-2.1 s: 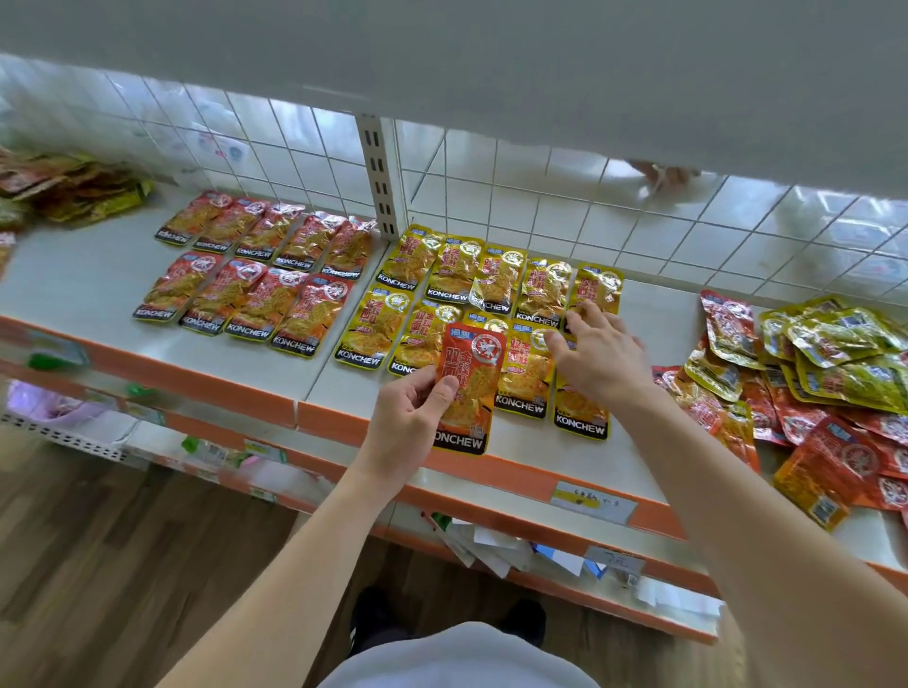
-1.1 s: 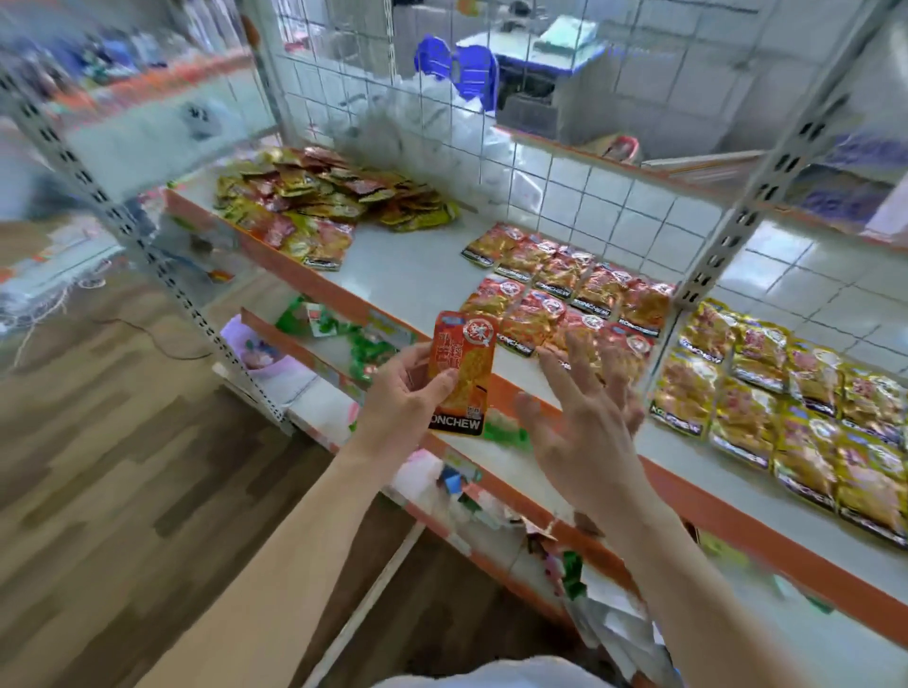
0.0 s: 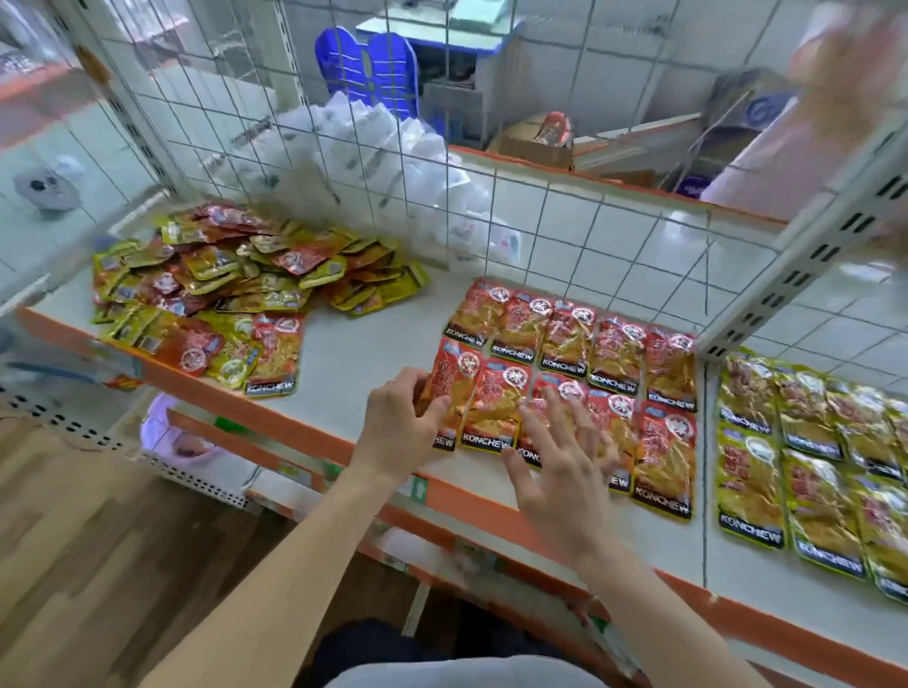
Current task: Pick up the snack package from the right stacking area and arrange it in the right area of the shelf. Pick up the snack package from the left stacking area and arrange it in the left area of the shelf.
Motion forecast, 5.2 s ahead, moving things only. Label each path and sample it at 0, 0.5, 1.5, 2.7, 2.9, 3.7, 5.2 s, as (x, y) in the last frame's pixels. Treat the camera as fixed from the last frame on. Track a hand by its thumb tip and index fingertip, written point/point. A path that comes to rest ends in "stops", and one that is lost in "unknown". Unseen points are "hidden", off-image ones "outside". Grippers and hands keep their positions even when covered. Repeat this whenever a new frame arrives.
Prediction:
red KONCHEW snack packet: hidden hidden hidden hidden hidden (38, 240) (132, 282)
yellow KONCHEW snack packet: (234, 362) (234, 362) (234, 362) (234, 362) (234, 362) (229, 345) (199, 290)
left hand: (448, 395)/(434, 381) (481, 430)/(491, 392) (442, 414)/(445, 361) (170, 351)/(175, 314) (174, 339)/(185, 297) (56, 231)/(107, 254) (152, 280)/(162, 274)
right hand: (505, 451)/(516, 409) (501, 453)/(518, 417) (496, 438)/(539, 385) (217, 339)/(236, 313) (222, 330)/(234, 315) (214, 345)/(237, 327) (189, 289)/(201, 282)

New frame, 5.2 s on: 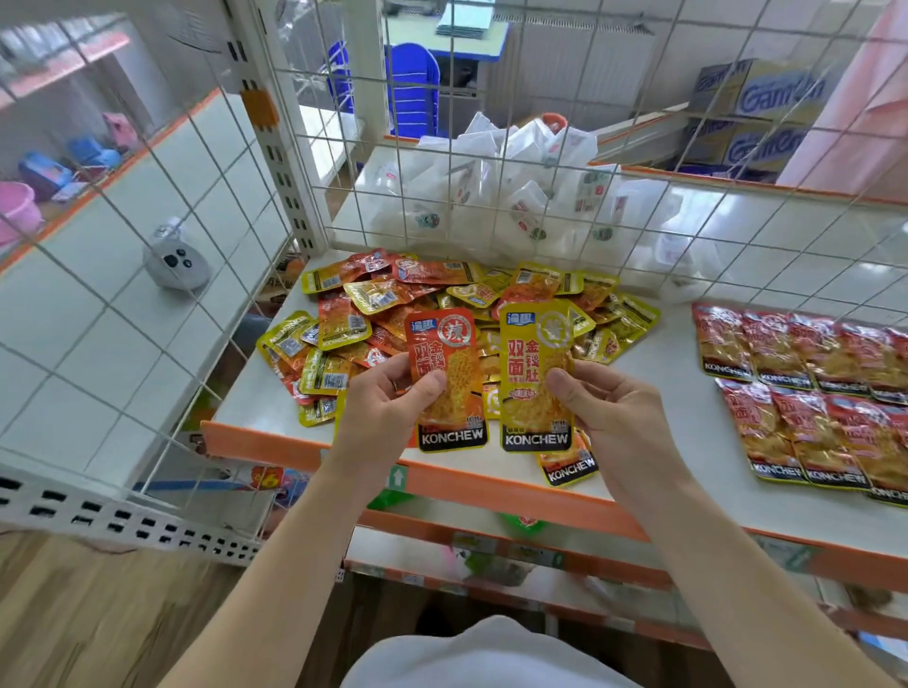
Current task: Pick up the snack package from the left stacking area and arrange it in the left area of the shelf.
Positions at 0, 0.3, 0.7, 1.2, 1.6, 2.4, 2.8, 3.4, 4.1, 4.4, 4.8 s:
red KONCHEW snack packet: (445, 379) (504, 386) (641, 413) (771, 468) (738, 455) (673, 358) (677, 333) (676, 331) (676, 331) hidden hidden
yellow KONCHEW snack packet: (536, 376) (597, 391) (741, 434) (861, 472) (853, 466) (807, 403) (790, 388) (894, 426) outside outside outside
left hand: (446, 370)/(450, 360) (500, 381)/(506, 364) (635, 409)/(647, 394) (771, 461)/(773, 430) (743, 459)/(733, 425) (683, 369)/(672, 343) (689, 340)/(679, 323) (809, 373)/(813, 345) outside outside outside
right hand: (552, 379)/(545, 367) (618, 393)/(606, 382) (768, 434)/(748, 420) (896, 470)/(876, 452) (887, 458)/(857, 440) (820, 404)/(825, 396) (812, 383)/(800, 378) outside/(905, 414) outside outside outside

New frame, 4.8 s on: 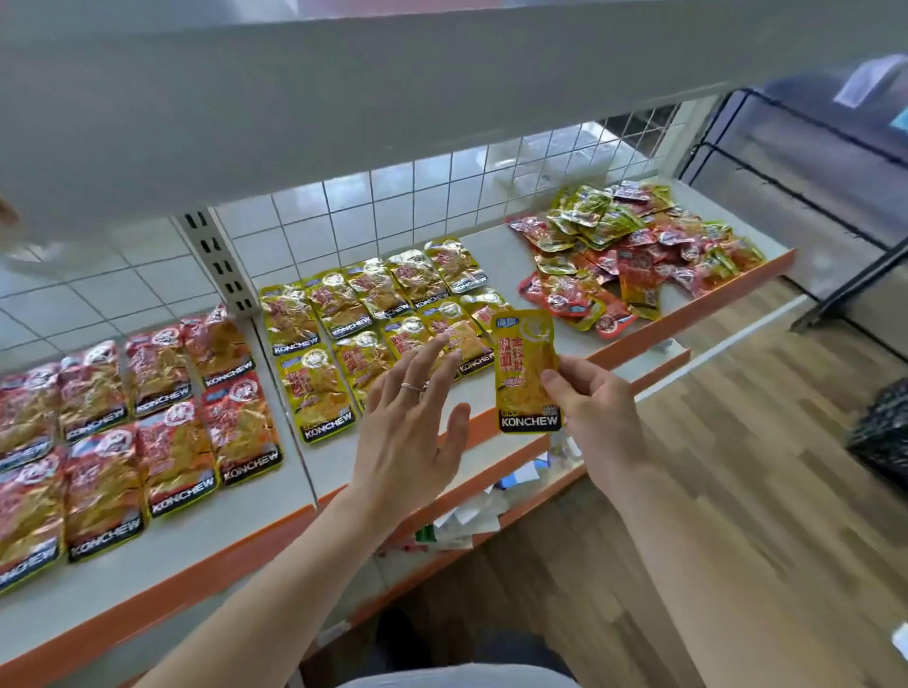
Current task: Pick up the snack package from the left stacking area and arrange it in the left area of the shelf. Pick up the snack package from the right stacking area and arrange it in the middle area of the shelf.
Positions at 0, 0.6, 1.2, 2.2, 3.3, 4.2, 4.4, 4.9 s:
yellow KONCHEW snack packet: (526, 370) (518, 275) (499, 263) (496, 252) stops
left hand: (462, 402)/(454, 356) (497, 334)/(479, 305) (504, 299)/(480, 271) (521, 326)/(494, 311) (620, 295)/(569, 273) (655, 288)/(618, 264) (669, 278)/(623, 258) (696, 289)/(660, 261)
right hand: (546, 372)/(533, 359) (543, 279)/(531, 257) (515, 281)/(496, 262) (511, 282)/(492, 275) (664, 290)/(655, 270) (673, 239)/(662, 223) (663, 230)/(648, 204) (647, 250)/(619, 222)

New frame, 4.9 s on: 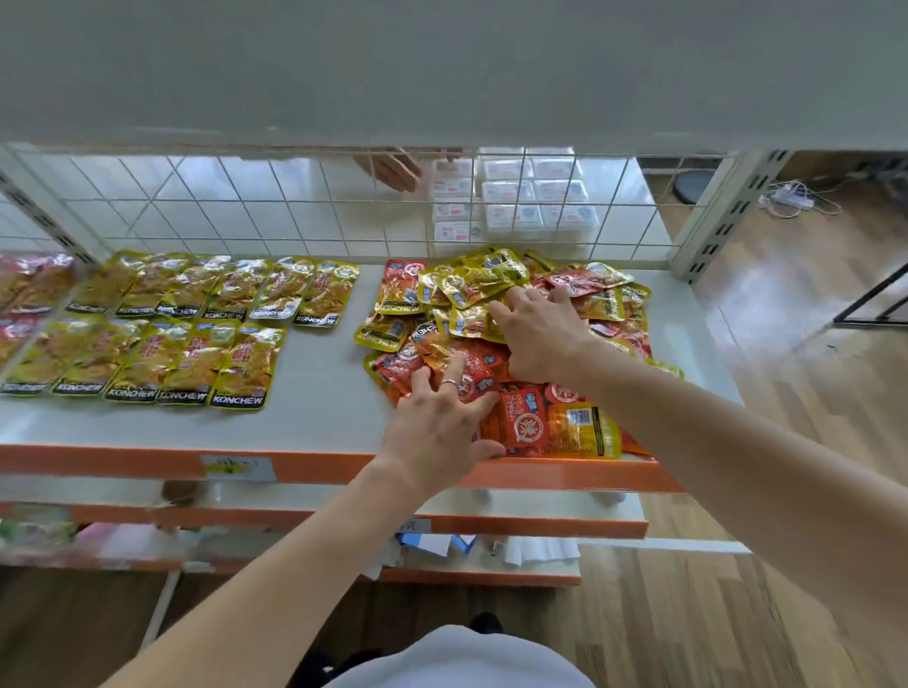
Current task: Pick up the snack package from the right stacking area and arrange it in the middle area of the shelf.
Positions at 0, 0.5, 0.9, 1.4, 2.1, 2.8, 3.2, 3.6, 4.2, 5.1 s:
yellow KONCHEW snack packet: (480, 322) (486, 314) (549, 288) (585, 337) (590, 336) (513, 325) (416, 332) (325, 355) (219, 397) (304, 356)
red KONCHEW snack packet: (511, 420) (511, 420) (511, 420) (511, 420) (491, 420) (393, 356) (326, 357) (264, 358) (207, 387) (252, 368)
left hand: (505, 442)/(496, 382) (484, 420)/(471, 416) (506, 441)/(471, 412) (515, 448)/(485, 400) (516, 394)/(499, 389) (377, 289)/(389, 333) (277, 343)/(307, 335) (216, 366)/(217, 345) (113, 388)/(123, 376) (200, 362)/(189, 359)
right hand: (508, 359)/(494, 309) (519, 336)/(517, 327) (570, 308)/(552, 304) (586, 366)/(576, 333) (593, 360)/(585, 326) (520, 356)/(503, 322) (421, 342)/(402, 327) (335, 365)/(320, 348) (228, 407)/(220, 393) (312, 358)/(333, 345)

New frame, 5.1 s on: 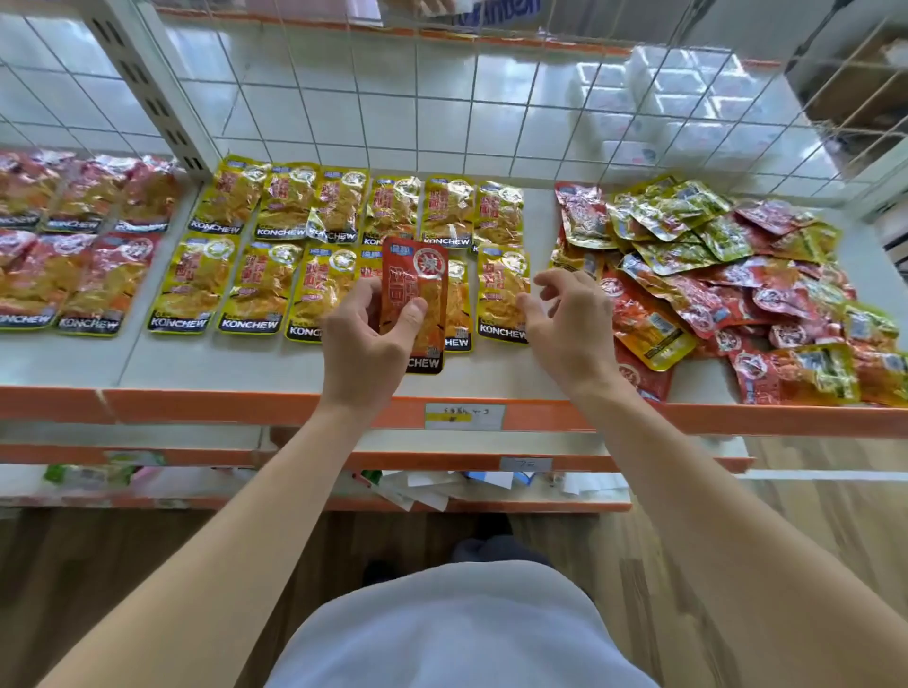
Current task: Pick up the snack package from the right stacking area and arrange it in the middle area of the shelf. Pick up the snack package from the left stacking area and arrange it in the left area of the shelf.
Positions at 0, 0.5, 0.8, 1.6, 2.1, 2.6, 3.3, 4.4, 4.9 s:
red KONCHEW snack packet: (413, 305) (424, 311) (409, 303) (20, 387) outside outside outside outside outside
left hand: (419, 298)/(410, 294) (431, 305)/(420, 294) (416, 293)/(408, 291) outside outside outside outside outside outside
right hand: (520, 295)/(534, 282) (490, 333)/(492, 290) (496, 327)/(493, 293) (101, 378)/(84, 318) outside outside outside outside outside

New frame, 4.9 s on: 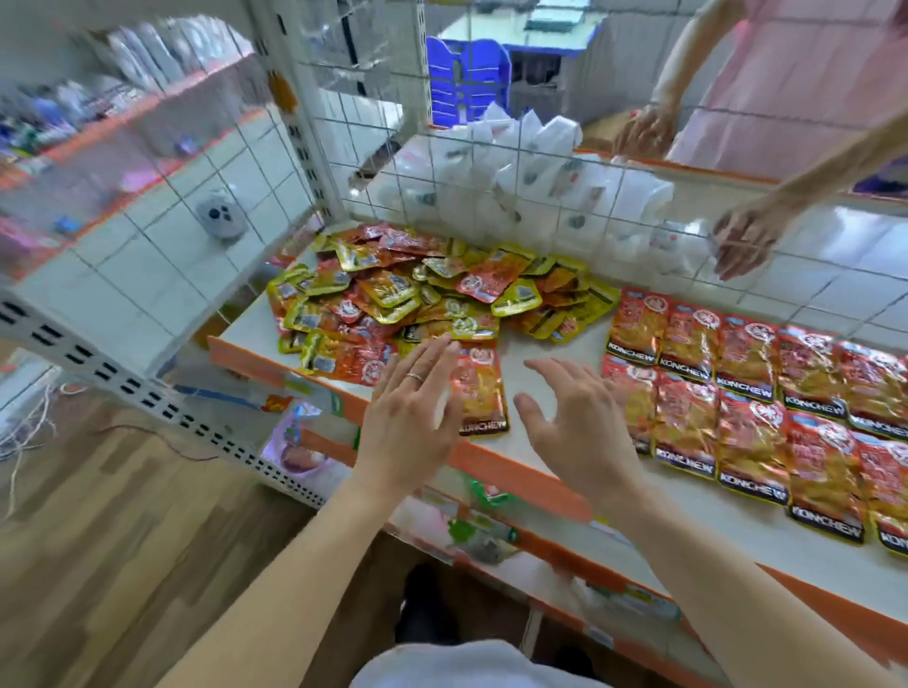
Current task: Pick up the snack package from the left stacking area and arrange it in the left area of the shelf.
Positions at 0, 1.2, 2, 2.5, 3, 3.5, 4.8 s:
red KONCHEW snack packet: (349, 362) (400, 321) (666, 443) (746, 482) (873, 524) outside outside
red KONCHEW snack packet: (480, 387) (517, 362) (794, 490) (871, 533) outside outside outside
left hand: (454, 393)/(451, 345) (388, 300)/(395, 307) (682, 421)/(684, 419) (765, 450)/(767, 453) (865, 505)/(883, 506) outside outside
right hand: (518, 395)/(527, 364) (515, 363)/(519, 354) (826, 496)/(828, 489) outside outside outside outside

